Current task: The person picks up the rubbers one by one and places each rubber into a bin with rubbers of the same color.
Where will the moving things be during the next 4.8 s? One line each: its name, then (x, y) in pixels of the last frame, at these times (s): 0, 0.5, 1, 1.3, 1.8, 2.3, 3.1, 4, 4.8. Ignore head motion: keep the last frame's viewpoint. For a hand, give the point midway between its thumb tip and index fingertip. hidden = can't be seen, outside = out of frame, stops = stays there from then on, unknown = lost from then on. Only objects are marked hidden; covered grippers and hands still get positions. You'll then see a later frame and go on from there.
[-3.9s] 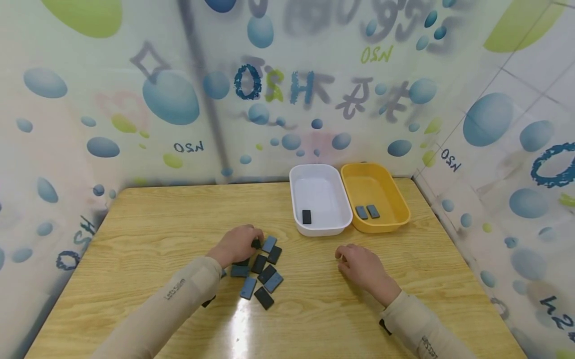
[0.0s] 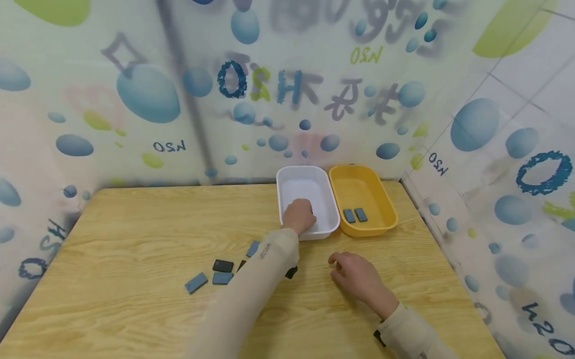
left hand: (307, 216) (308, 215) (307, 209) (304, 204) (287, 206) (268, 220) (238, 244) (222, 247) (218, 247)
right hand: (326, 270) (327, 270) (327, 270) (325, 270) (321, 270) (314, 271) (306, 271) (270, 263) (250, 246)

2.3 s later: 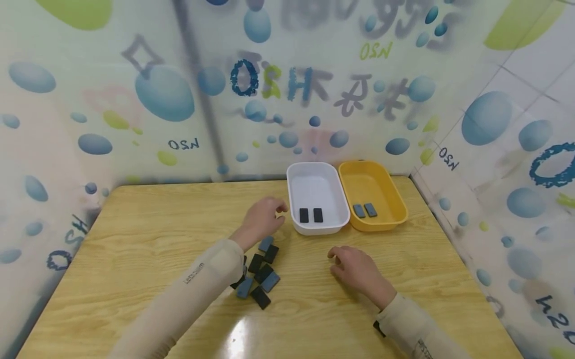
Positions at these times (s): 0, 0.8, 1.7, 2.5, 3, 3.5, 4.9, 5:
blue rectangular rubber: (266, 243) (266, 243) (266, 243) (266, 243) (260, 242) (254, 240) (271, 238) (274, 240)
left hand: (279, 215) (251, 239) (235, 241) (231, 242) (230, 241) (230, 240) (236, 241) (236, 241)
right hand: (325, 265) (317, 265) (282, 257) (262, 240) (253, 241) (248, 240) (265, 239) (267, 240)

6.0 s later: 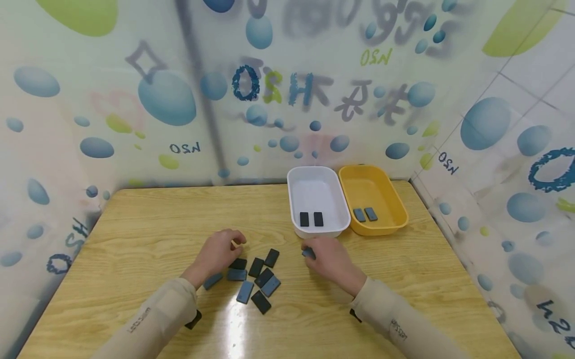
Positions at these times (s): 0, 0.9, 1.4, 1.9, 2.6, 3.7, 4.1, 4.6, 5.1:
blue rectangular rubber: (309, 253) (343, 245) (356, 218) (368, 204) (378, 200) (378, 207) hidden hidden hidden
right hand: (301, 254) (334, 246) (347, 220) (360, 205) (370, 200) (373, 207) (375, 211) (373, 205) (365, 209)

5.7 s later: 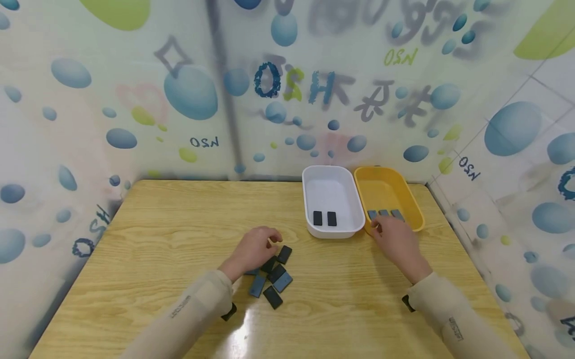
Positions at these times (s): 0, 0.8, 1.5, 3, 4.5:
black rectangular rubber: (284, 254) (284, 254) (292, 251) (303, 219) (344, 209)
left hand: (275, 245) (288, 251) (287, 252) (304, 220) (345, 213)
right hand: (368, 230) (359, 255) (355, 257) (356, 258) (360, 260)

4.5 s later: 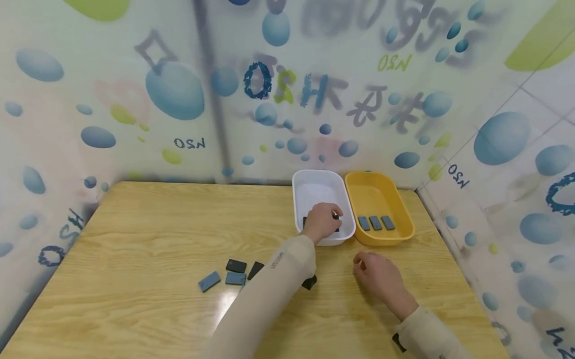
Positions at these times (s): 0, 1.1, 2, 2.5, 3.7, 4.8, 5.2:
black rectangular rubber: (335, 215) (341, 230) stops
left hand: (336, 219) (337, 223) (300, 218) (264, 233) (238, 252) stops
right hand: (350, 267) (356, 267) (351, 269) (343, 269) (297, 280) (267, 294) (265, 296)

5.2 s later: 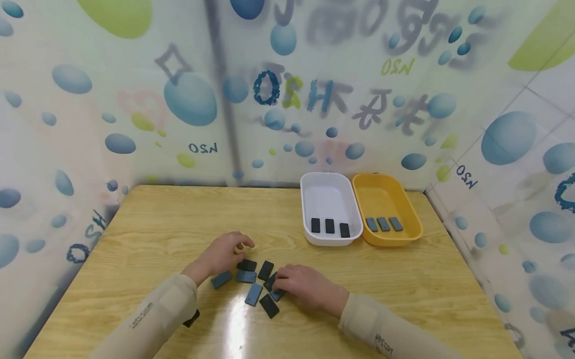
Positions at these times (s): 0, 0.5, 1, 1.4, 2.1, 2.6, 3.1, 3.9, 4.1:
blue rectangular rubber: (278, 293) (277, 294) (279, 294) (279, 295) (285, 289) (296, 280) (310, 269) (337, 259) (345, 259)
right hand: (275, 293) (271, 295) (272, 296) (273, 296) (277, 291) (285, 281) (300, 271) (326, 262) (335, 262)

